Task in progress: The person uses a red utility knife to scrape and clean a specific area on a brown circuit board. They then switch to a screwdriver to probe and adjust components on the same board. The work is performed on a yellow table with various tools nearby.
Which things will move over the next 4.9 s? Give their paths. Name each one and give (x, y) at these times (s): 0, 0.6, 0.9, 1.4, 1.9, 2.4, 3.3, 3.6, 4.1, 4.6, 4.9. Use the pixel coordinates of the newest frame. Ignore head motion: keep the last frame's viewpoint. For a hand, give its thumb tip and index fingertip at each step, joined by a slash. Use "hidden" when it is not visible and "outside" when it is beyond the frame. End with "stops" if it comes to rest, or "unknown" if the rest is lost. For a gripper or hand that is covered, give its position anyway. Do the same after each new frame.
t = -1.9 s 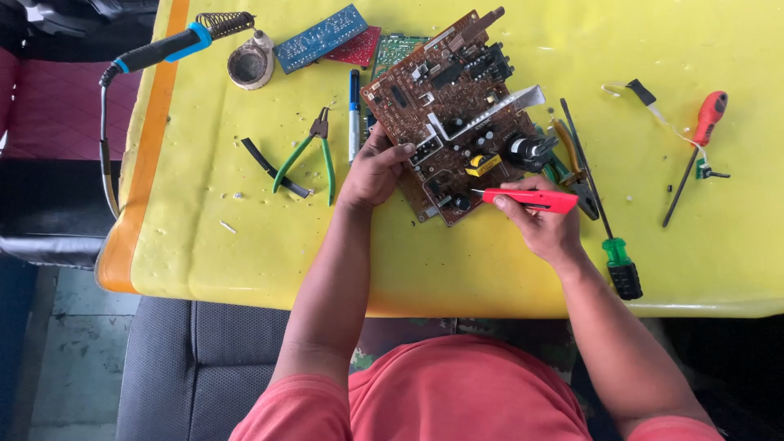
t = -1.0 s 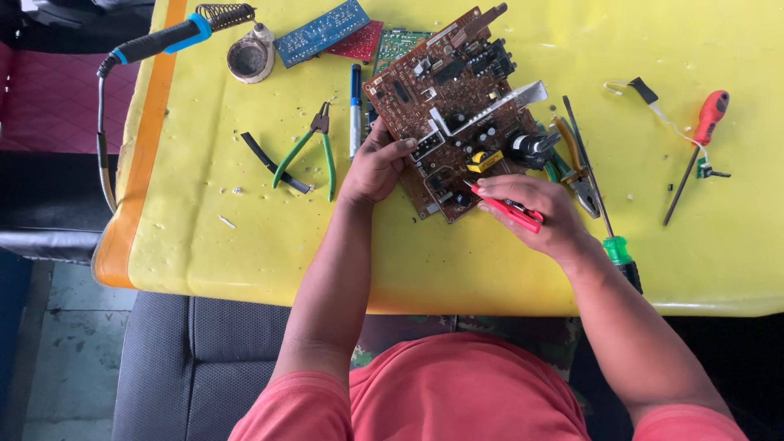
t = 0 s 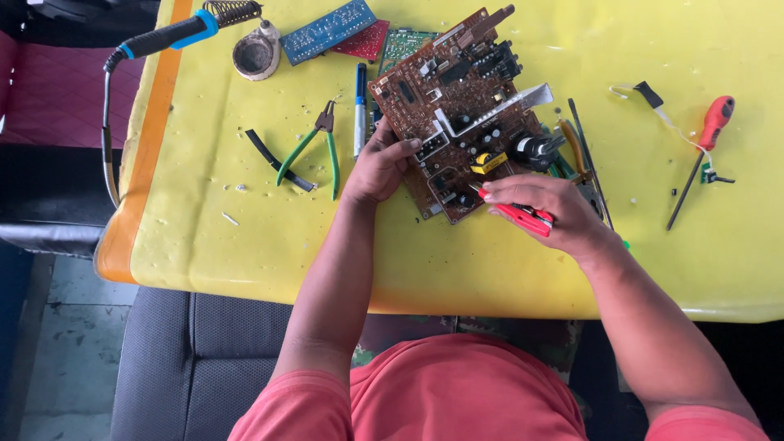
red utility knife: (521, 216) (520, 211) (523, 215) (518, 215) (514, 218) (514, 221) (517, 222) (516, 219) (520, 220) (544, 208) (603, 172)
right hand: (491, 216)/(486, 203) (493, 214)/(488, 201) (497, 219)/(489, 209) (493, 215)/(485, 205) (493, 213)/(485, 209) (496, 209)/(484, 210) (493, 222)/(483, 215) (494, 216)/(483, 208) (495, 220)/(486, 213) (512, 216)/(510, 200) (578, 165)/(582, 156)

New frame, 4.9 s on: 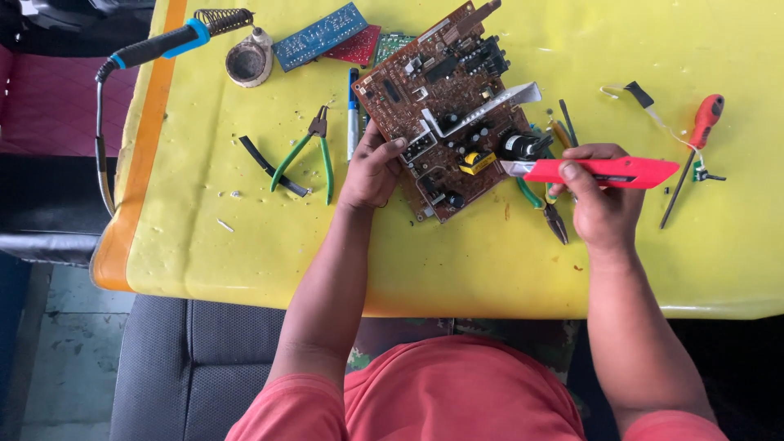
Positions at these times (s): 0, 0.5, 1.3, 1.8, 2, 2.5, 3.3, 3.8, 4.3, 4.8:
red utility knife: (594, 172) (573, 167) (533, 168) (567, 174) (536, 180) (507, 179) (499, 181) (499, 186) (496, 186) (502, 185)
brown circuit board with silver heat sink: (448, 110) (439, 105) (431, 95) (431, 100) stops
left hand: (403, 144)/(398, 108) (383, 128)/(365, 94) (389, 128)/(372, 99) (393, 127)/(390, 105) (391, 125)/(389, 106) (386, 125)/(385, 108) (403, 130)/(394, 105) (404, 137)/(393, 108) stops
right hand: (569, 165)/(573, 156) (560, 146)/(569, 153) (527, 149)/(528, 152) (576, 161)/(568, 156) (501, 188)/(524, 167) (473, 180)/(487, 165) (463, 182)/(470, 167) (459, 187)/(471, 174) stops

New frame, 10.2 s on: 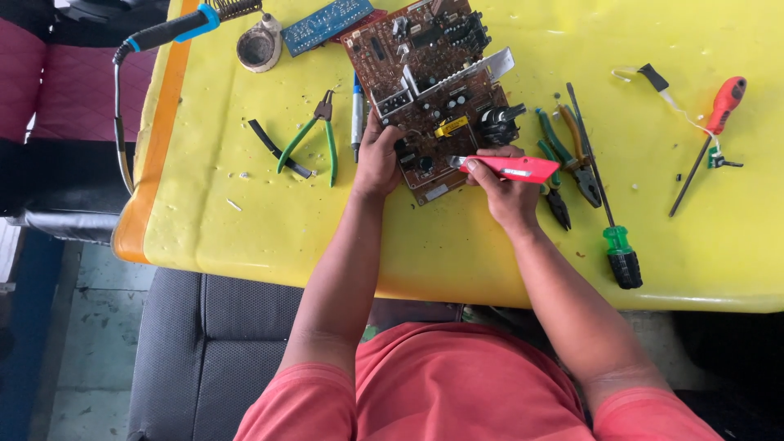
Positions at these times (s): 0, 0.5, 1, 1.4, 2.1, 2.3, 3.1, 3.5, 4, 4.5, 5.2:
red utility knife: (508, 168) (498, 181) (503, 180) (505, 170) (509, 169) (507, 170) (502, 170) stops
right hand: (469, 163)/(480, 155) (459, 173)/(465, 165) (463, 171)/(469, 160) (468, 166)/(476, 155) (471, 163)/(479, 155) (467, 163)/(475, 155) stops

